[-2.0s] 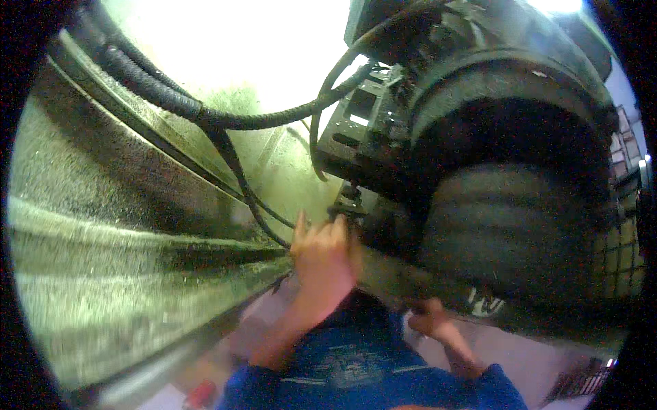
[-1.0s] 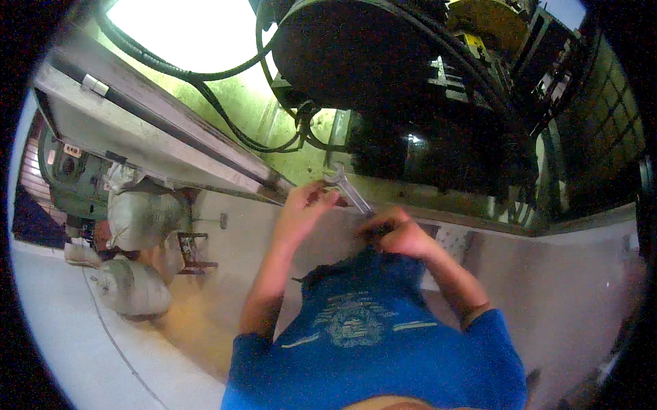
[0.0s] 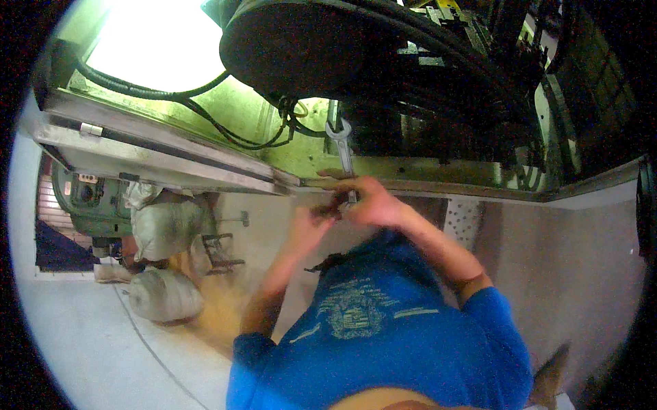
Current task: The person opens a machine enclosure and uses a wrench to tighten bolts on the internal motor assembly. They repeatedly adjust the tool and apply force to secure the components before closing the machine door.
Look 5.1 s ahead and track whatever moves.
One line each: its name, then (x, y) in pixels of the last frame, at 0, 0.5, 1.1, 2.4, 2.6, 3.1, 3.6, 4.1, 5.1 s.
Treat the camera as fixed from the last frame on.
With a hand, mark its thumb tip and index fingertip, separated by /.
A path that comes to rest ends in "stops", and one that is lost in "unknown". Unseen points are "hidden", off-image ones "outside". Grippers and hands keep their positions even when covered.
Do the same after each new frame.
silver open-end wrench: (346, 162) (338, 191) (339, 189) (361, 267) (361, 270) (358, 268) (364, 263) (373, 237) (334, 127)
left hand: (336, 216)/(338, 206) (306, 161)/(313, 165) (301, 202)/(314, 198) (275, 126)/(270, 125) (271, 125)/(264, 128) (278, 125)/(268, 127) (270, 118)/(267, 120) (288, 112)/(290, 119) (294, 118)/(292, 126)
right hand: (347, 215)/(327, 188) (363, 224)/(339, 221) (373, 228)/(363, 162) (354, 289)/(350, 277) (355, 291)/(352, 279) (350, 285)/(349, 274) (352, 282)/(353, 270) (375, 278)/(362, 256) (352, 159)/(346, 145)

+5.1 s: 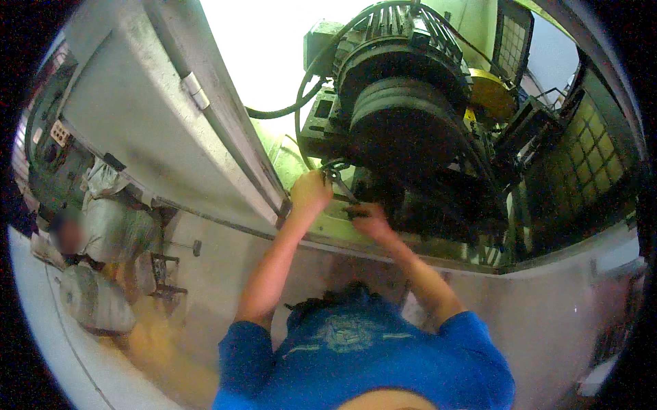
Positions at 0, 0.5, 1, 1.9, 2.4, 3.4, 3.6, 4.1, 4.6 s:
silver open-end wrench: (346, 192) (343, 193) (357, 182) (330, 199) (335, 191) (356, 181) (354, 183) stops
right hand: (355, 224)/(352, 211) (350, 219)/(346, 208) (377, 209)/(373, 202) (324, 215)/(322, 209) (334, 211)/(336, 210) (369, 217)/(367, 194) (369, 217)/(366, 196) stops

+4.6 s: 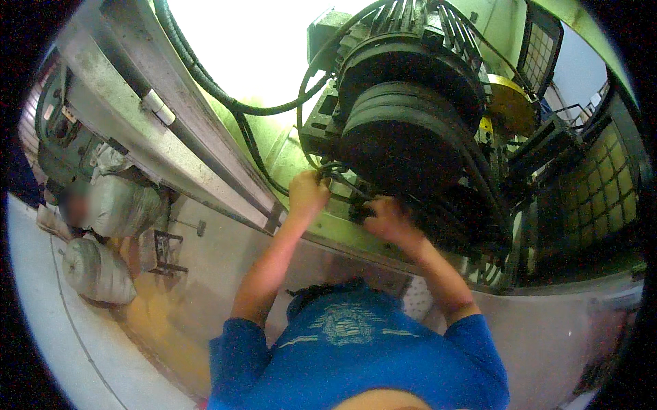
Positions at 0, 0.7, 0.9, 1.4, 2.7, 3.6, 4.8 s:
silver open-end wrench: (355, 189) (350, 189) (349, 190) (346, 191) (325, 189) (349, 188) (336, 186)
right hand: (369, 222)/(369, 203) (363, 218)/(368, 211) (362, 216)/(367, 210) (352, 215)/(360, 208) (325, 210)/(323, 202) (359, 215)/(365, 207) (342, 199)/(341, 200)

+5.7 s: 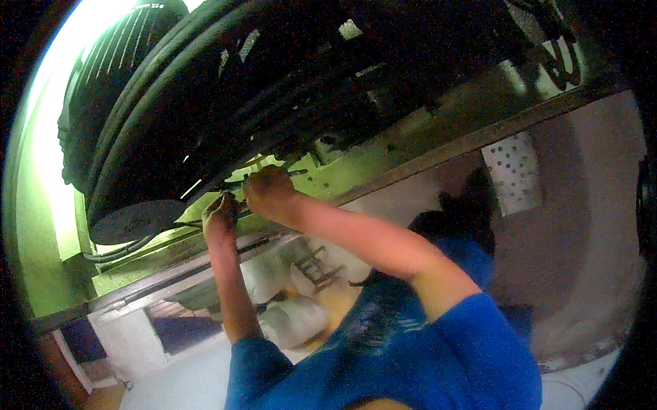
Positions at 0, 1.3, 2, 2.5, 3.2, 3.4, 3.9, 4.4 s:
silver open-end wrench: (249, 182) (326, 241) (353, 233) (358, 222) (369, 226) (369, 226) (377, 226) (372, 245)
left hand: (228, 195)/(233, 198) (221, 203)/(224, 199) (215, 192)/(212, 187) (213, 192)/(211, 186) (213, 194)/(210, 182) (212, 195)/(208, 182) (212, 210)/(206, 199) (219, 221)/(214, 209)
right hand: (256, 195)/(259, 189) (336, 262)/(339, 258) (358, 250)/(364, 247) (357, 244)/(365, 240) (366, 241)/(375, 236) (370, 244)/(374, 240) (380, 241)/(383, 239) (385, 268)/(381, 259)

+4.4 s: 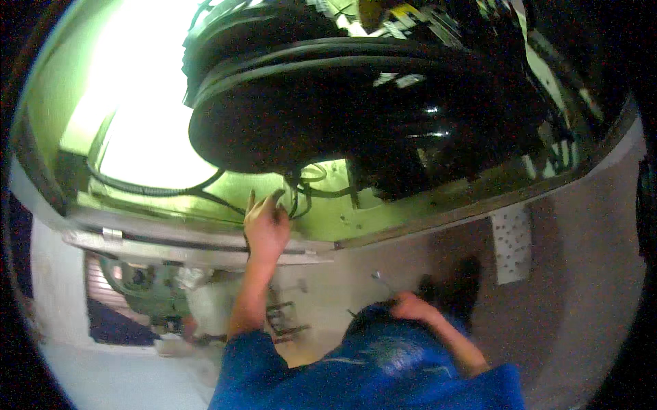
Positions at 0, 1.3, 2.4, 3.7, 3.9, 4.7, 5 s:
silver open-end wrench: (388, 286) (360, 182) (343, 175) (353, 184) (354, 182) stops
left hand: (283, 204)/(283, 189) (315, 183)/(315, 187) (314, 186)/(314, 192) stops
right hand: (396, 309)/(392, 301) (385, 205)/(370, 204) (370, 204)/(368, 187) (372, 212)/(364, 201) (374, 208)/(366, 199) stops

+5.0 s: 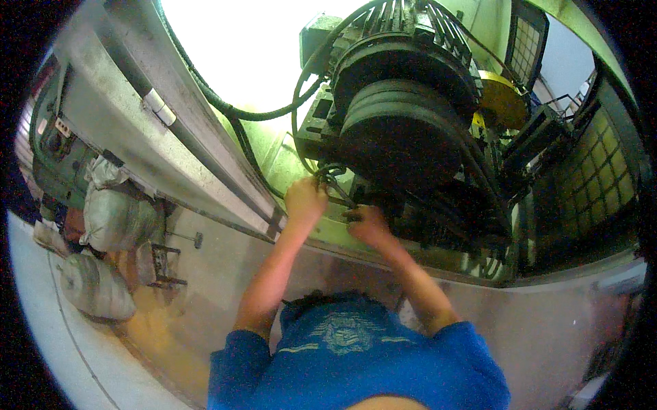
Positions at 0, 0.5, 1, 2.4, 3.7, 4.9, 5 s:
silver open-end wrench: (343, 194) (343, 192) (355, 213) (321, 190) (357, 199) hidden hidden
left hand: (322, 184)/(315, 187) (319, 185)/(314, 188) (318, 181)/(313, 175) (311, 158)/(310, 155) (336, 188)/(331, 190) stops
right hand: (352, 229)/(348, 215) (354, 223)/(361, 214) (354, 249)/(347, 235) (329, 183)/(328, 179) (354, 182)/(351, 180) (350, 192)/(350, 178) (355, 195)/(355, 180)

